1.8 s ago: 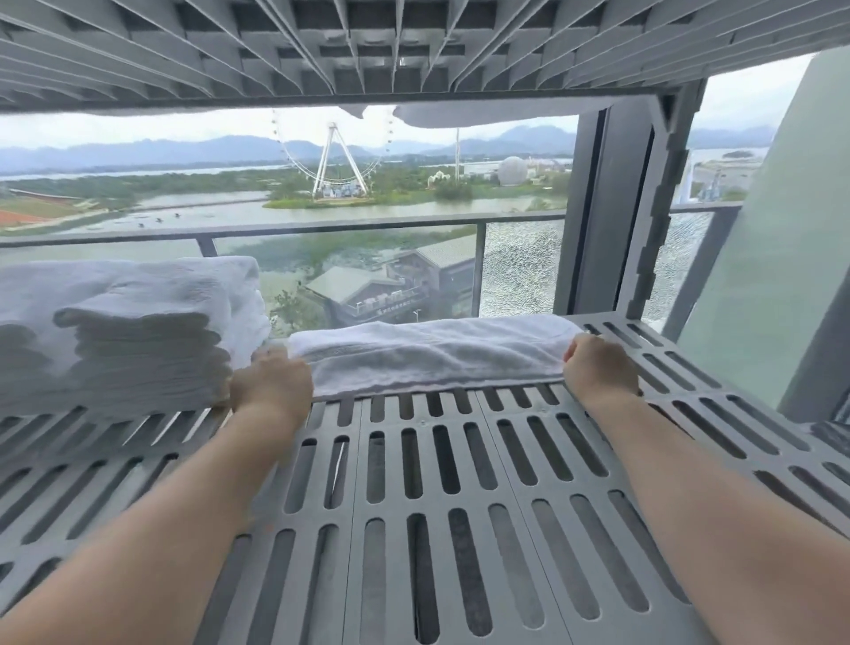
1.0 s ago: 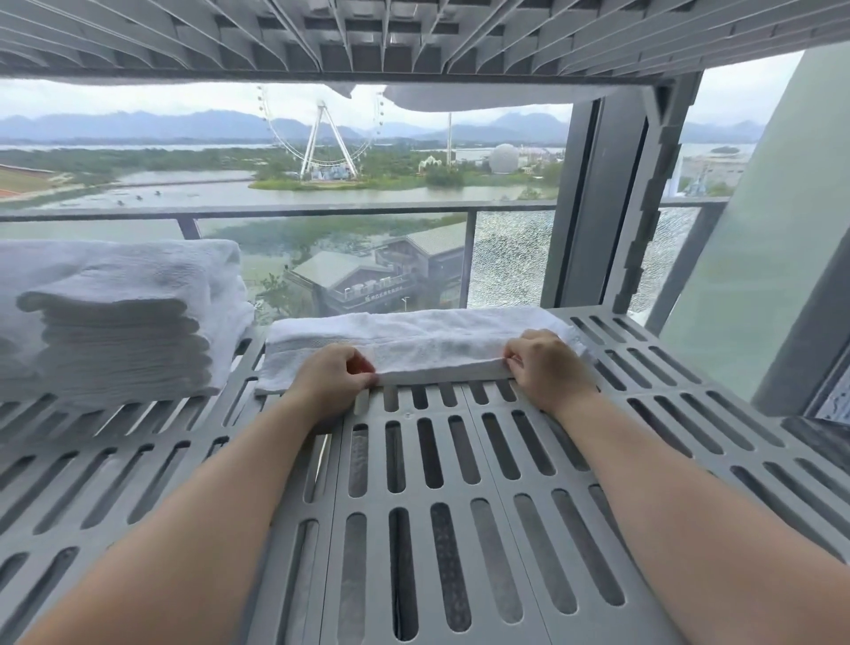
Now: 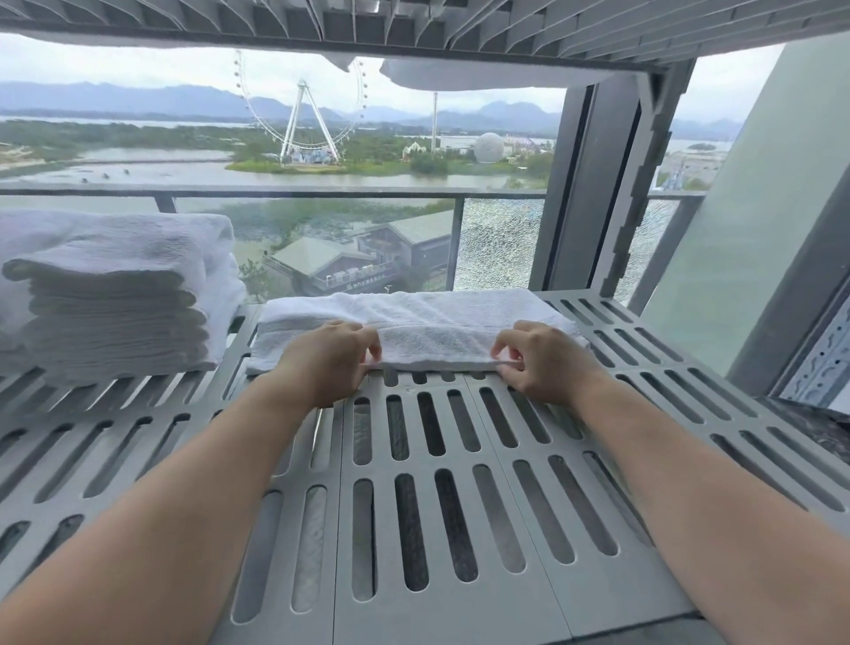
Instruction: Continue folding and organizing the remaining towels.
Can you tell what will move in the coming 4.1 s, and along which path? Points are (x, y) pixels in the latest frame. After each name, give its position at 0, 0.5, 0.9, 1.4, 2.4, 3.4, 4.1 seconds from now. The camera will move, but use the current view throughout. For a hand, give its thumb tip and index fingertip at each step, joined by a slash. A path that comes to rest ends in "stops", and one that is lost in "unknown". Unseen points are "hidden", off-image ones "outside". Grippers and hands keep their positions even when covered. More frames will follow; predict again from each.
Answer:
white towel: (422, 331) (418, 335) (428, 367) (470, 455) (436, 445) (437, 416) (419, 379)
left hand: (370, 358)/(377, 351) (359, 368)/(367, 359) (332, 422)/(360, 408) (356, 556)/(368, 539) (419, 399)/(394, 389) (400, 327)/(385, 318) (356, 300)/(362, 292)
right hand: (500, 367)/(496, 359) (507, 359)/(511, 364) (535, 417)/(542, 424) (588, 520)/(638, 558) (426, 402)/(428, 377) (470, 310)/(471, 307) (462, 301)/(456, 303)

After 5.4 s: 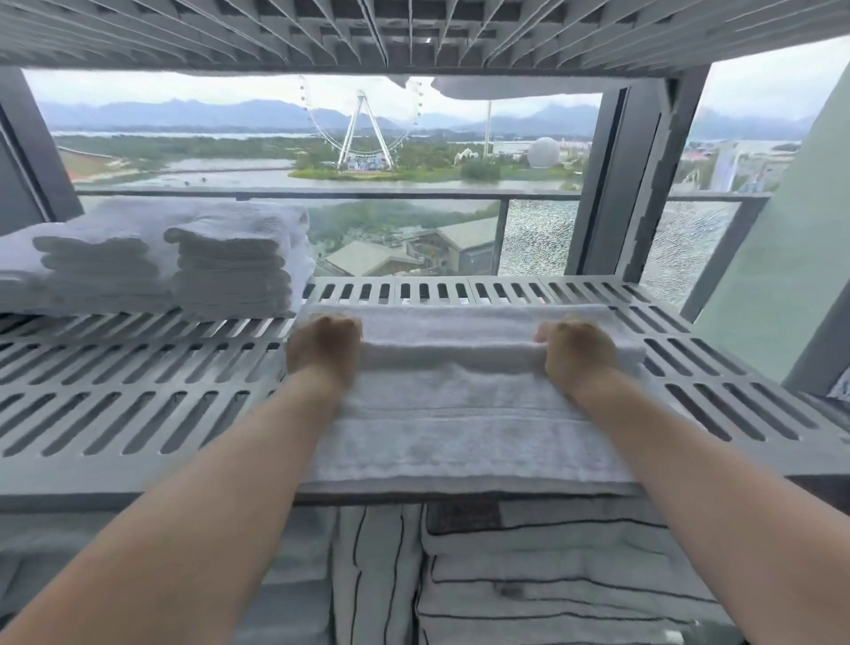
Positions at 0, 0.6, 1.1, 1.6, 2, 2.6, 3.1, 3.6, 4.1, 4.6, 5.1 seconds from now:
white towel: (465, 386) (469, 390) (471, 393) (481, 389) (478, 400) (484, 391) (475, 329) (465, 345) (485, 347) (471, 337) (448, 336)
left hand: (333, 336)/(348, 337) (331, 355)/(346, 350) (327, 352)/(343, 351) (352, 369)/(366, 368) (436, 453)/(421, 411) (309, 441)/(348, 434) (316, 278)/(332, 287) (358, 303)/(363, 306) (345, 295)/(350, 287) (295, 337)/(271, 366) (299, 320)/(275, 340)
right hand: (559, 342)/(544, 340) (582, 354)/(562, 358) (596, 364)/(587, 369) (618, 369)/(601, 381) (501, 412)/(491, 409) (627, 428)/(592, 416) (626, 289)/(607, 285) (558, 306)/(554, 313) (433, 305)/(434, 311) (339, 329)/(341, 332) (317, 337)/(311, 331)

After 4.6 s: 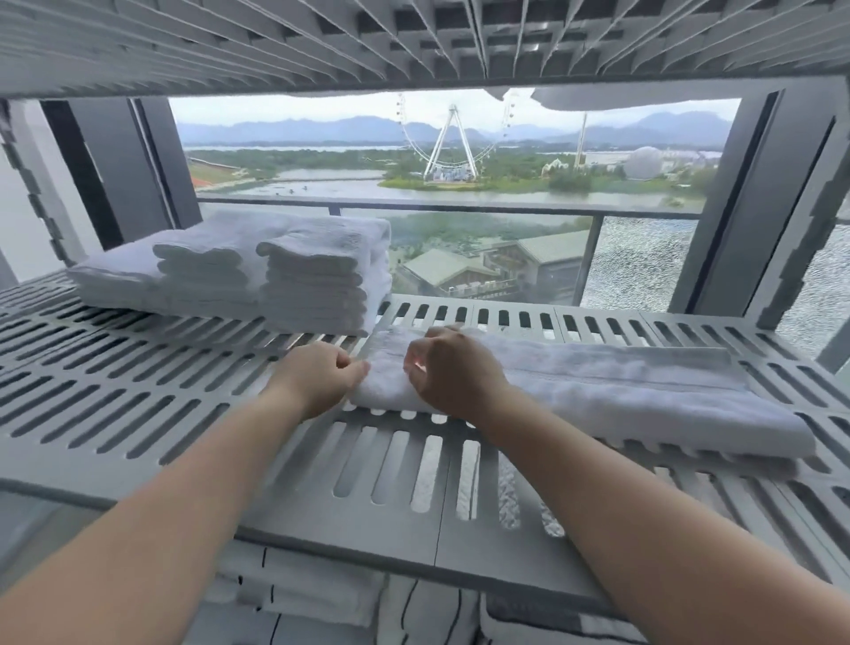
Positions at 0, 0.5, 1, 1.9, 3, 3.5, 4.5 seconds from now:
white towel: (558, 386) (531, 382) (540, 388) (531, 384) (652, 382) (652, 385) (673, 385)
left hand: (364, 362)/(337, 391) (370, 344)/(345, 363) (409, 355)/(379, 353) (403, 314)/(402, 322) (696, 318)/(658, 287) (614, 346)/(589, 325) (639, 348)/(608, 323)
right hand: (409, 360)/(411, 362) (386, 364)/(381, 356) (491, 356)/(523, 342) (515, 362)/(522, 378) (682, 353)/(682, 355) (726, 358)/(735, 376) (759, 329)/(753, 359)

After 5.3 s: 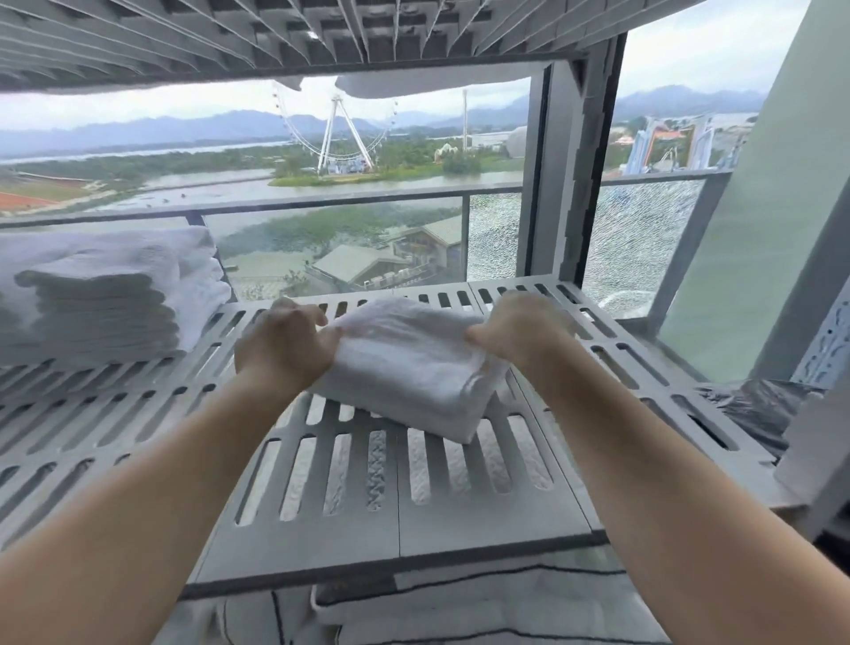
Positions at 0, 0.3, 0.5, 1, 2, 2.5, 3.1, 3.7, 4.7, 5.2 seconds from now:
white towel: (409, 364) (408, 365) (395, 375) (364, 378) outside outside outside outside outside outside
left hand: (338, 324)/(320, 319) (368, 353)/(303, 359) (366, 346)/(314, 365) (347, 369)/(328, 335) outside outside outside outside outside outside
right hand: (480, 335)/(514, 326) (445, 328)/(439, 315) (421, 346)/(451, 350) (378, 340)/(393, 303) outside outside outside outside outside outside

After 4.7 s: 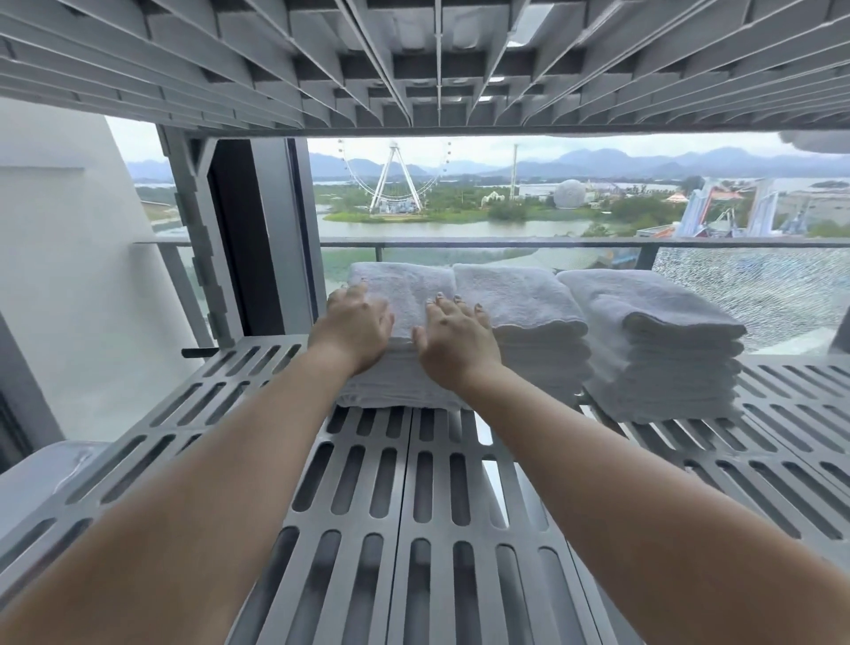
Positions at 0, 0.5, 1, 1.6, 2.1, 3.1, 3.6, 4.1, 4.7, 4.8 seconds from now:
left hand: (387, 312)/(384, 312) (393, 321)/(389, 310) (356, 318)/(352, 310) (350, 299)/(370, 315) (346, 302)/(369, 319) (487, 315)/(477, 291) (499, 293)/(490, 289) (512, 290)/(503, 283) (506, 300)/(499, 295) (507, 300)/(500, 296)
right hand: (417, 325)/(433, 299) (409, 333)/(430, 306) (417, 349)/(422, 313) (373, 384)/(397, 313) (372, 385)/(394, 316) (513, 398)/(524, 339) (505, 387)/(529, 301) (500, 391)/(523, 326) (494, 384)/(514, 320) (493, 383)/(513, 321)

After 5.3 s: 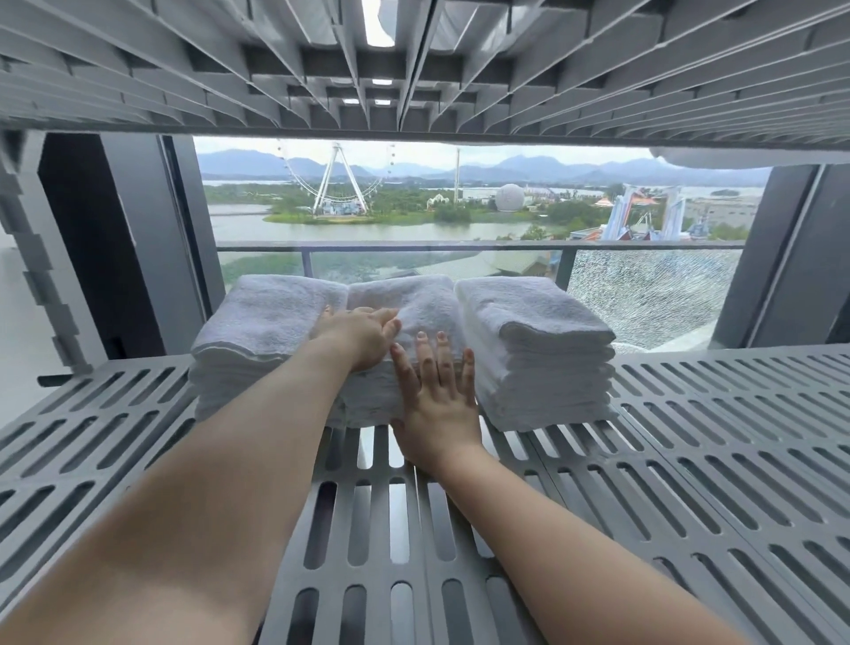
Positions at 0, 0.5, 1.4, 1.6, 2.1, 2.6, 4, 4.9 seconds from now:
left hand: (396, 317)/(392, 305) (436, 290)/(423, 294) (580, 360)/(545, 305) (572, 361)/(543, 304) (566, 342)/(525, 314) (550, 372)/(527, 319) (442, 384)/(454, 321) (533, 350)/(516, 320)
right hand: (397, 409)/(399, 341) (541, 332)/(554, 301) (581, 329)/(560, 346) (570, 334)/(548, 348) (595, 318)/(569, 331) (570, 328)/(567, 315) (573, 332)/(572, 321) (603, 326)/(571, 343)

